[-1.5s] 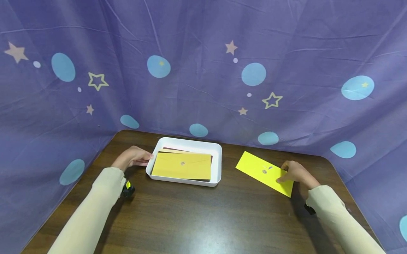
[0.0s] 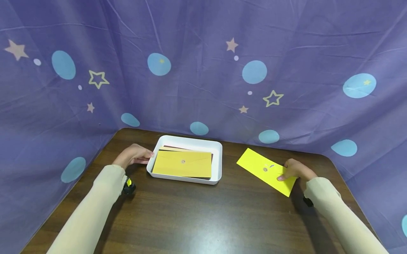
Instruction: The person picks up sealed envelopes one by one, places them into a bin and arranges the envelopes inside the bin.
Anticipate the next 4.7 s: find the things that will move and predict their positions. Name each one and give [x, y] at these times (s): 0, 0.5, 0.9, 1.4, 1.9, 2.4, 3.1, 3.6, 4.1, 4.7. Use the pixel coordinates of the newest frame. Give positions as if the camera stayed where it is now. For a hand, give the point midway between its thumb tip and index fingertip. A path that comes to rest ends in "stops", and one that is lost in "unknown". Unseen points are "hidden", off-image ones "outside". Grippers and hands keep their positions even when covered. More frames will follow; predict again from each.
bright yellow envelope: [265, 171] [266, 170] [264, 168] [263, 167] [262, 166] [261, 166] [258, 164] [259, 164] [258, 161] [256, 158]

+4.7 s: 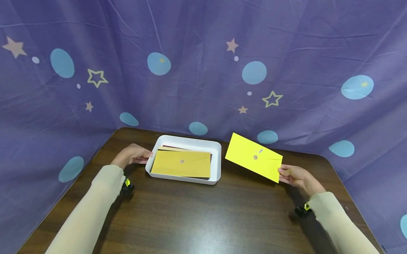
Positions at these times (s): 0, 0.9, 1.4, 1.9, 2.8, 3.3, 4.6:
bright yellow envelope: [255, 158] [238, 162] [233, 164] [231, 164] [221, 163] [214, 162] [205, 161]
right hand: [273, 169] [261, 168] [256, 166] [252, 164] [242, 163] [235, 162] [225, 160]

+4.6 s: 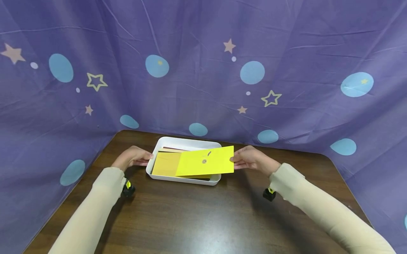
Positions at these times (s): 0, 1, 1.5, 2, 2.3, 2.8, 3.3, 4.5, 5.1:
bright yellow envelope: [205, 162] [199, 160] [196, 160] [192, 160] [191, 160] [188, 160] [186, 160] [182, 161] [182, 162]
right hand: [225, 160] [219, 158] [216, 158] [212, 158] [211, 156] [208, 158] [207, 158] [205, 161] [205, 161]

